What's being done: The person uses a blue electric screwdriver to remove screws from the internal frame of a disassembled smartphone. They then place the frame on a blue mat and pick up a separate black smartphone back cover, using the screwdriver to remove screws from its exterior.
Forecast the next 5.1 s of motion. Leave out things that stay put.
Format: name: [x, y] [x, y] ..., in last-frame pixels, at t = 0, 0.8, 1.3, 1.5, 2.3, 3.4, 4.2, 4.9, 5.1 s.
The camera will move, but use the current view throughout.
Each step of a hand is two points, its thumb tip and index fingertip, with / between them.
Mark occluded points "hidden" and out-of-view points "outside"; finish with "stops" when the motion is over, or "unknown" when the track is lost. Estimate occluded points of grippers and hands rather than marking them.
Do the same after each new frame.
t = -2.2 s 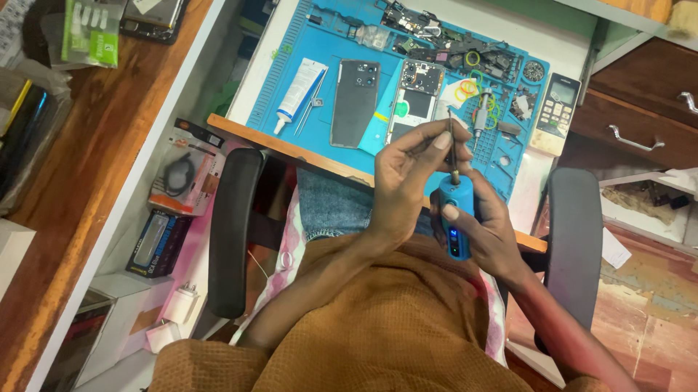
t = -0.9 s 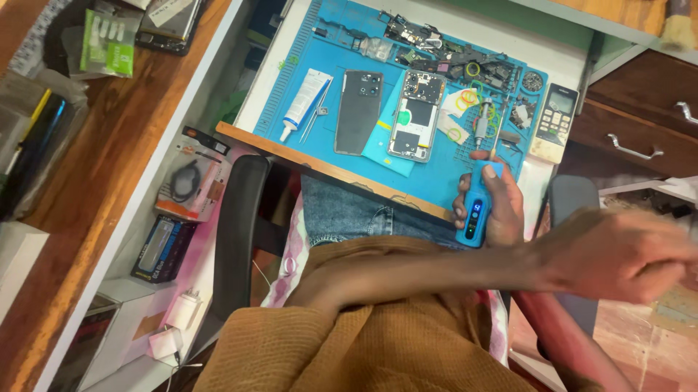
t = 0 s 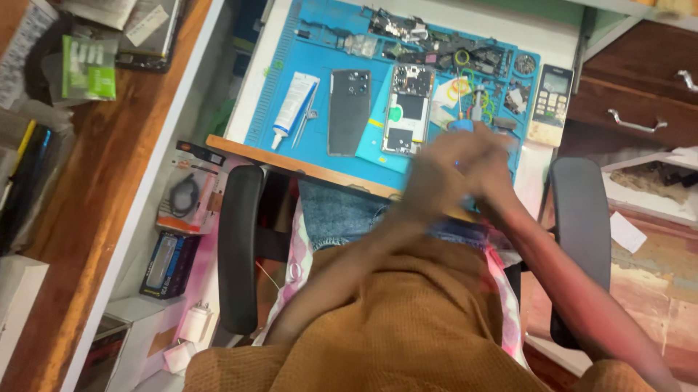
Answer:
blue electric screwdriver: [462, 147] [452, 158] [469, 177] [479, 199] [486, 210] [468, 221] [448, 236] [499, 157] [505, 167]
opened smartphone frame: [408, 109] [423, 112] [409, 126] [398, 152] [378, 191] [361, 178] [358, 185] [400, 218] [373, 173]
left hand: [488, 167]/[499, 144] [425, 129]/[403, 107] [393, 99]/[417, 81] [411, 143]/[414, 81] [405, 187]/[412, 119] [340, 156]/[386, 122] [371, 195]/[311, 128] [393, 164]/[447, 157] [349, 122]/[392, 100]
right hand: [441, 139]/[449, 129] [421, 151]/[448, 124] [438, 167]/[465, 124] [445, 189]/[463, 157] [464, 225]/[468, 169] [444, 209]/[439, 176] [422, 222]/[436, 190] [457, 166]/[476, 127] [475, 154]/[493, 119]

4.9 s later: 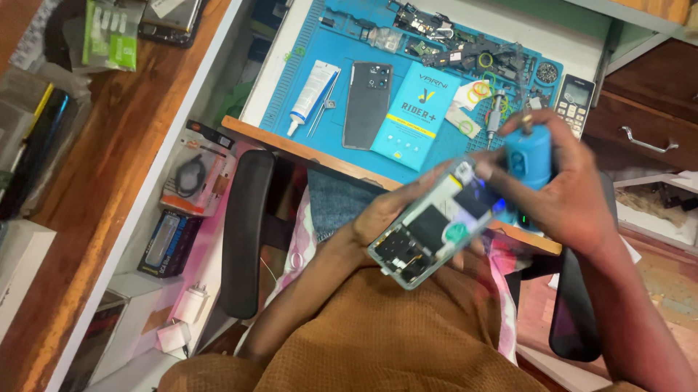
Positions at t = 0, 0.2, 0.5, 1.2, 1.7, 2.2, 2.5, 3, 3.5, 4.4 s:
blue electric screwdriver: [528, 169] [535, 179] [449, 300] [432, 311] [448, 303] [430, 299] [411, 297] [402, 300] [406, 297] [407, 295]
opened smartphone frame: [434, 223] [414, 175] [389, 137] [369, 126] [393, 135] [371, 134] [336, 140] [343, 150] [363, 151] [374, 157]
left hand: [420, 166]/[474, 164] [380, 120]/[425, 101] [334, 93]/[368, 54] [307, 95]/[336, 42] [345, 94]/[377, 56] [315, 100]/[350, 61] [275, 112]/[304, 73] [283, 118]/[316, 85] [303, 116]/[337, 83] [315, 135]/[355, 87]
right hand: [484, 174]/[507, 137] [506, 164]/[526, 130] [426, 300]/[407, 254] [405, 309]/[385, 269] [422, 304]/[395, 263] [404, 300]/[380, 268] [385, 302]/[360, 269] [380, 303]/[361, 278] [387, 298]/[368, 273] [388, 302]/[371, 276]

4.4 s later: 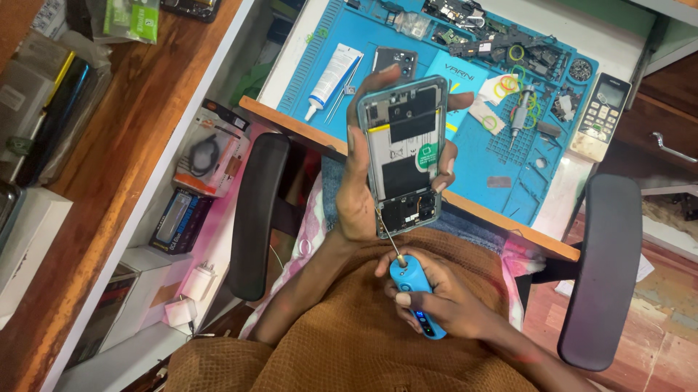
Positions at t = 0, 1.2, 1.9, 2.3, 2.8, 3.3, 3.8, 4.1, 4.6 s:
blue electric screwdriver: [417, 296] [415, 290] [416, 287] [416, 287] [418, 287] [455, 233] [455, 148] [496, 152] [491, 153]
opened smartphone frame: [402, 156] [385, 152] [394, 159] [391, 159] [381, 167] [298, 150] [315, 151] [324, 154] [357, 164]
blue Varni Rider+ package: [458, 93] [458, 93] [458, 93] [458, 93] [458, 93] [458, 93] [458, 93] [458, 93] [473, 100]
left hand: [346, 128]/[389, 82] [320, 146]/[349, 69] [332, 147]/[373, 99] [325, 161]/[361, 114] [317, 164]/[348, 119] [232, 152]/[244, 100] [254, 138]/[267, 93] [264, 138]/[281, 94] [301, 137]/[326, 96]
right hand: [398, 301]/[382, 273] [395, 298]/[386, 274] [396, 293]/[385, 270] [396, 292]/[386, 271] [398, 293]/[388, 273] [422, 235]/[428, 216] [428, 158]/[452, 126] [469, 164]/[492, 135] [472, 159]/[492, 129]

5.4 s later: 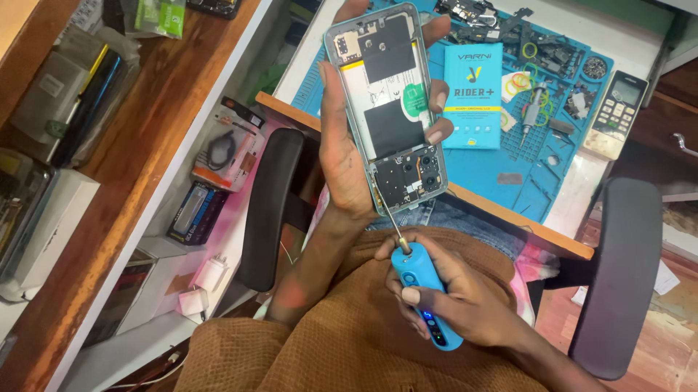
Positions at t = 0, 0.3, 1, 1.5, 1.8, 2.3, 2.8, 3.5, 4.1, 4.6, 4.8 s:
blue electric screwdriver: [424, 294] [425, 284] [423, 284] [437, 302] [449, 304] [462, 300] [475, 296] [468, 285] [454, 286] [442, 289] [448, 291]
opened smartphone frame: [387, 109] [404, 124] [408, 128] [396, 119] [403, 119] [392, 118] [380, 118] [403, 135] [406, 143] [419, 156] [424, 166]
left hand: [315, 68]/[363, 5] [340, 76]/[386, 38] [348, 83]/[393, 50] [338, 71]/[382, 24] [347, 67]/[396, 31] [338, 63]/[387, 25] [323, 66]/[371, 21] [350, 77]/[400, 46] [352, 88]/[403, 61] [352, 105]/[421, 75] [360, 114]/[430, 89]
right hand: [403, 292]/[381, 256] [404, 282]/[388, 250] [403, 281]/[388, 253] [413, 303]/[400, 278] [423, 306]/[408, 282] [434, 303]/[419, 278] [447, 299]/[431, 274] [442, 290]/[431, 261] [427, 282]/[418, 256] [416, 291]/[407, 266] [421, 294]/[413, 267]

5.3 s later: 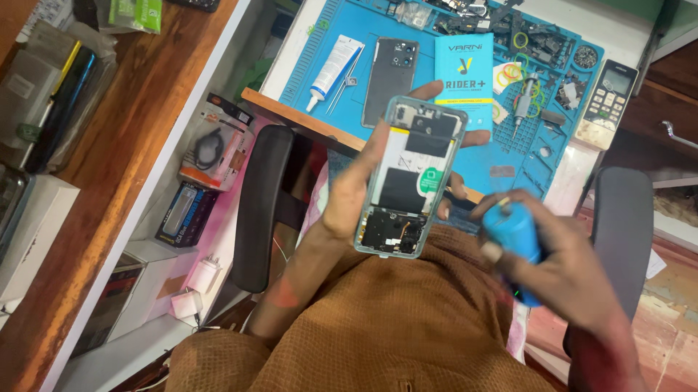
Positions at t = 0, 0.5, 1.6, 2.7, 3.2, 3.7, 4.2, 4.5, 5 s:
blue electric screwdriver: [515, 246] [508, 157] hidden hidden hidden [505, 163] [513, 167] [515, 175] [515, 179]
opened smartphone frame: [410, 177] [417, 167] [476, 139] [474, 146] [471, 139] [453, 132] [439, 130] [439, 132] [418, 116]
left hand: [373, 122]/[430, 96] [386, 99]/[463, 62] [439, 167]/[421, 134] [475, 189]/[446, 118] [469, 178]/[430, 113] [455, 170]/[420, 108] [446, 166]/[412, 106] [446, 168]/[409, 108] [424, 167]/[402, 107]
right hand: [484, 247]/[475, 217] [507, 165]/[520, 136] [525, 154]/[512, 151] [528, 175]/[486, 151] [529, 172]/[483, 144] [485, 176]/[502, 143] [506, 185]/[510, 151] [505, 191]/[506, 159] [498, 195]/[499, 164]

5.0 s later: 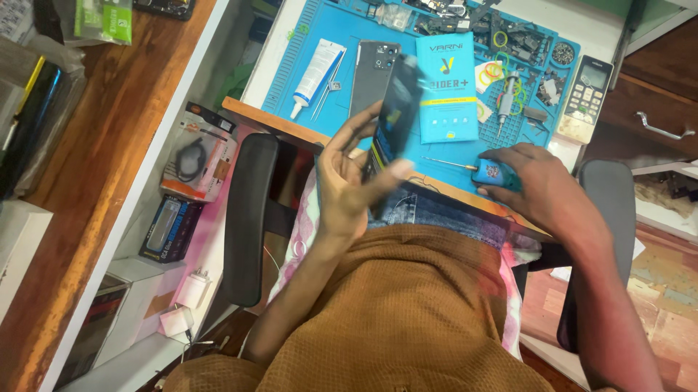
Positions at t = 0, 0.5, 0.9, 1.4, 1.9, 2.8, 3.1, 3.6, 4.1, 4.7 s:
blue electric screwdriver: [499, 175] [508, 183] [517, 191] [517, 191] [517, 191] [517, 191] [517, 191] [517, 191] [524, 189] [447, 260]
opened smartphone frame: [395, 118] [377, 137] [394, 138] [445, 97] [440, 86] [450, 102] stops
black smartphone back cover: [371, 83] [371, 83] [371, 83] [371, 83] [371, 82] [366, 82] [363, 73] [342, 85] [327, 81] [315, 87]
left hand: [409, 167]/[383, 106] [328, 132]/[415, 112] [406, 147]/[417, 109] [416, 110]/[401, 89] [396, 118]/[372, 75] [378, 98]/[354, 50] [366, 92]/[357, 57] [341, 89]/[325, 53] [310, 88]/[345, 50] [354, 104]/[363, 48]
right hand: [486, 190]/[485, 158] [466, 170]/[471, 140] [455, 161]/[433, 158] [476, 126]/[469, 112] [457, 112]/[475, 93] [432, 113]/[475, 71] [427, 119]/[477, 79] [450, 123]/[488, 93] [508, 181]/[513, 162] [443, 238]/[428, 198]

